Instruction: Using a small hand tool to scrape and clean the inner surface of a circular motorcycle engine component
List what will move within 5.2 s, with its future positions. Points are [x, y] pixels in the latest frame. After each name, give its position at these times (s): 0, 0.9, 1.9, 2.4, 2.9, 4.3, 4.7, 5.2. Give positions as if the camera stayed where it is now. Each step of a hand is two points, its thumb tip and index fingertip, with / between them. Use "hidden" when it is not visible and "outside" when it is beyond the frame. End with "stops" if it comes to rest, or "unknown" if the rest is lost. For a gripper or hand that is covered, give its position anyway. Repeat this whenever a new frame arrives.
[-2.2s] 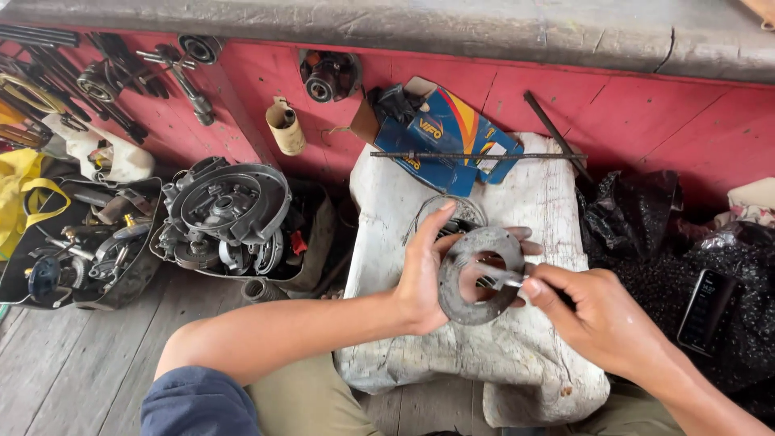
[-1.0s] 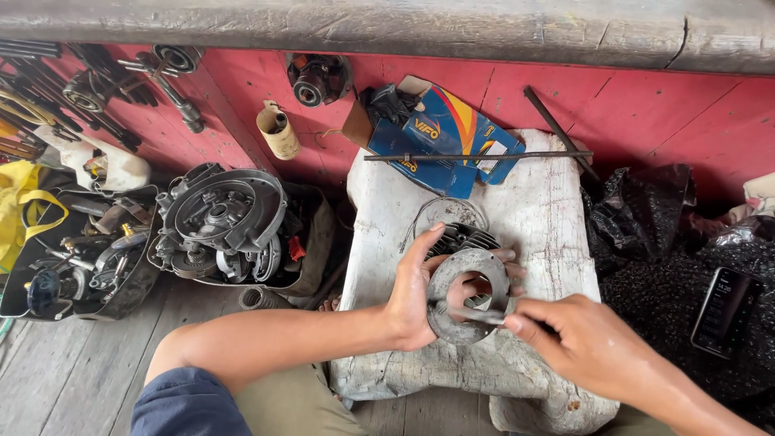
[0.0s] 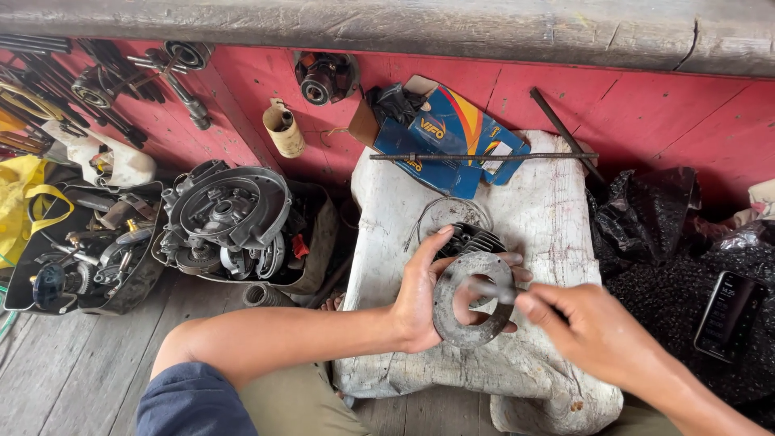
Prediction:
small metal scraper with dark handle: [515, 297] [511, 313] [512, 303] [514, 295] [523, 286] [533, 280] [510, 308] [526, 279]
right hand: [519, 304]/[541, 331] [516, 313]/[539, 337] [520, 308]/[538, 328] [523, 302]/[547, 322] [535, 293]/[556, 320] [537, 297]/[568, 325] [518, 307]/[534, 326] [529, 294]/[556, 316]

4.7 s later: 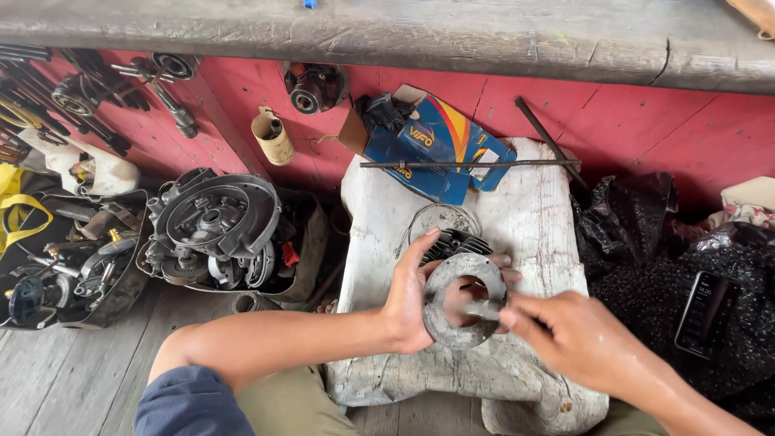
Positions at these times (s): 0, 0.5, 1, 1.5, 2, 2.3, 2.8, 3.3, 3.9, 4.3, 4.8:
grey metal ring plate: [464, 300] [466, 301] [463, 303] [462, 305] [466, 309] [464, 309] [463, 304] [466, 303] [469, 340] [453, 344] [454, 334]
small metal scraper with dark handle: [500, 314] [516, 286] [498, 318] [515, 284] [513, 287] [506, 308] [508, 306] [516, 297] [522, 324] [505, 328] [498, 317]
left hand: [439, 231]/[507, 261] [440, 230]/[501, 255] [439, 234]/[502, 260] [438, 234]/[500, 263] [444, 238]/[503, 267] [443, 240]/[502, 267] [442, 236]/[505, 265] [442, 235]/[508, 263] [432, 267]/[510, 286] [407, 273]/[490, 290] [404, 260]/[493, 278]
right hand: [508, 313]/[524, 331] [519, 300]/[545, 321] [507, 320]/[525, 339] [521, 297]/[552, 320] [520, 292]/[551, 319] [509, 314]/[522, 335] [511, 313]/[538, 335] [522, 303]/[553, 325] [530, 331]/[568, 357] [512, 336]/[548, 369] [506, 326]/[549, 365]

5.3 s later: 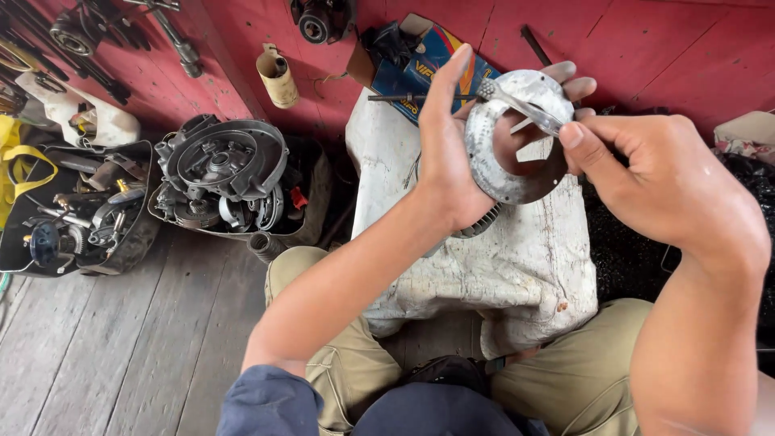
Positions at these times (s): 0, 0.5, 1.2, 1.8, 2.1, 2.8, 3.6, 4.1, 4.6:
grey metal ring plate: [519, 137] [476, 171] [454, 151] [449, 138] [446, 135] [451, 142] [451, 146] [451, 144] [467, 168]
small metal scraper with dark handle: [556, 126] [536, 179] [514, 192] [517, 199] [514, 202] [528, 196] [529, 190] [504, 212] [484, 208]
left hand: [470, 51]/[567, 71] [440, 108]/[513, 127] [416, 105]/[475, 105] [409, 97]/[467, 96] [406, 96]/[464, 92] [413, 105]/[465, 100] [412, 108]/[464, 103] [413, 105]/[466, 102] [436, 126]/[490, 128]
right hand: [566, 133]/[592, 179] [541, 182]/[580, 207] [522, 196]/[554, 216] [525, 200]/[558, 219] [521, 202]/[557, 219] [531, 199]/[556, 220] [534, 193]/[563, 218] [512, 210]/[544, 228] [490, 207]/[512, 228]

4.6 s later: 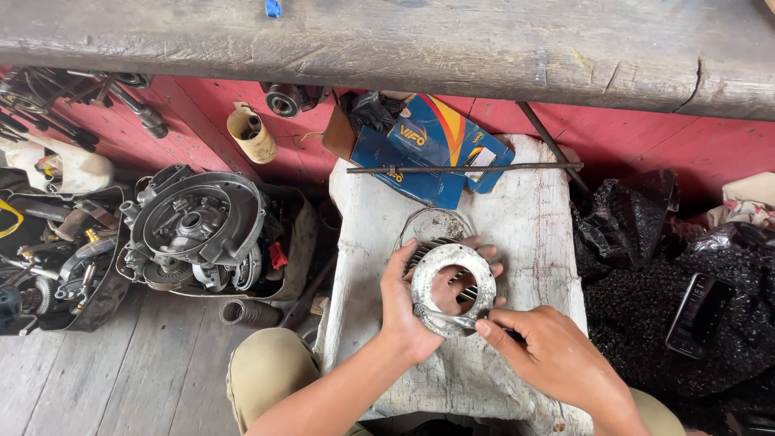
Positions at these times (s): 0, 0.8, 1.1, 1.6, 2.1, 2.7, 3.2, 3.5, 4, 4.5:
grey metal ring plate: [453, 289] [451, 289] [445, 281] [443, 279] [456, 291] [464, 302] [454, 294] stops
small metal scraper with dark handle: [473, 323] [499, 281] [473, 317] [472, 318] [475, 314] [489, 303] [497, 292] [486, 310] [492, 299] [482, 315]
left hand: [418, 239]/[479, 241] [414, 238]/[482, 240] [404, 230]/[471, 231] [402, 230]/[468, 230] [419, 237]/[485, 244] [431, 245]/[494, 256] [421, 238]/[482, 246] [421, 240]/[481, 247] [423, 240]/[484, 249] [424, 241]/[486, 252]
right hand: [480, 326]/[505, 348] [507, 291]/[537, 325] [480, 321]/[515, 346] [481, 322]/[511, 347] [483, 316]/[505, 340] [495, 305]/[516, 332] [499, 303]/[514, 329] [489, 315]/[508, 339] [496, 306]/[517, 333] [487, 317]/[516, 343]

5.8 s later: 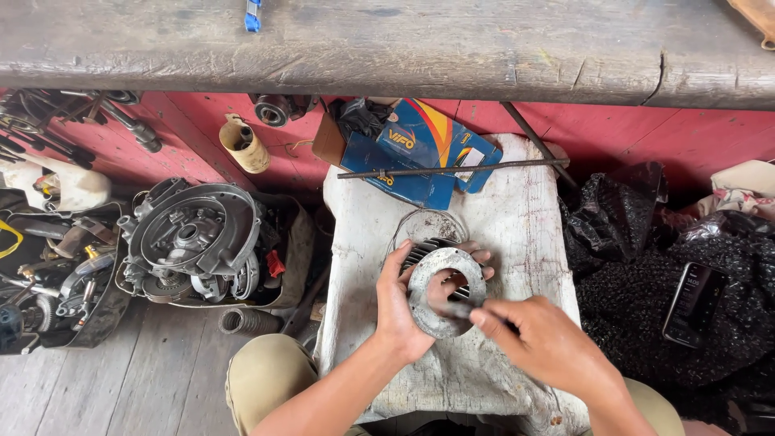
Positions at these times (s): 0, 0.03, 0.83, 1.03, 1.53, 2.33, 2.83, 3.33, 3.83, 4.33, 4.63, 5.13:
small metal scraper with dark handle: [471, 312] [467, 318] [487, 290] [467, 314] [488, 286] [464, 315] [490, 286] [466, 311] [490, 290] [479, 299] [489, 289] [475, 311]
left hand: [414, 241]/[475, 247] [414, 241]/[475, 246] [413, 241]/[475, 248] [413, 242]/[475, 247] [415, 241]/[475, 249] [415, 243]/[476, 248] [425, 248]/[474, 247] [431, 256]/[476, 250] stops
right hand: [474, 318]/[498, 342] [476, 316]/[496, 339] [486, 302]/[502, 326] [474, 315]/[498, 342] [490, 296]/[507, 325] [472, 316]/[491, 342] [492, 295]/[505, 323] [475, 310]/[484, 335] [492, 298]/[516, 329] [484, 303]/[486, 311] [492, 298]/[512, 327] [480, 312]/[505, 337]

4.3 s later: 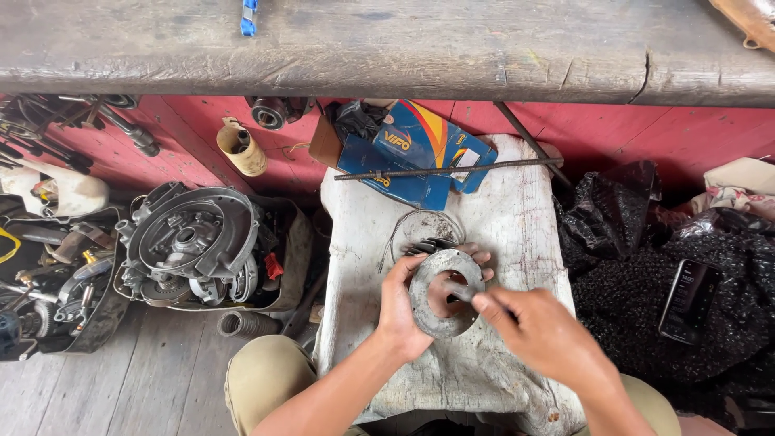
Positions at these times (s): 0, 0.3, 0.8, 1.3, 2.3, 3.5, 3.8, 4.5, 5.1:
small metal scraper with dark handle: [475, 297] [483, 287] [470, 309] [488, 284] [489, 285] [471, 305] [484, 289] [480, 291] [493, 279]
right hand: [479, 300]/[482, 309] [487, 295]/[508, 323] [475, 309]/[500, 334] [489, 293]/[497, 318] [492, 295]/[498, 320] [477, 304]/[493, 330] [489, 295]/[504, 322] [485, 296]/[505, 327] [496, 288]/[509, 316]

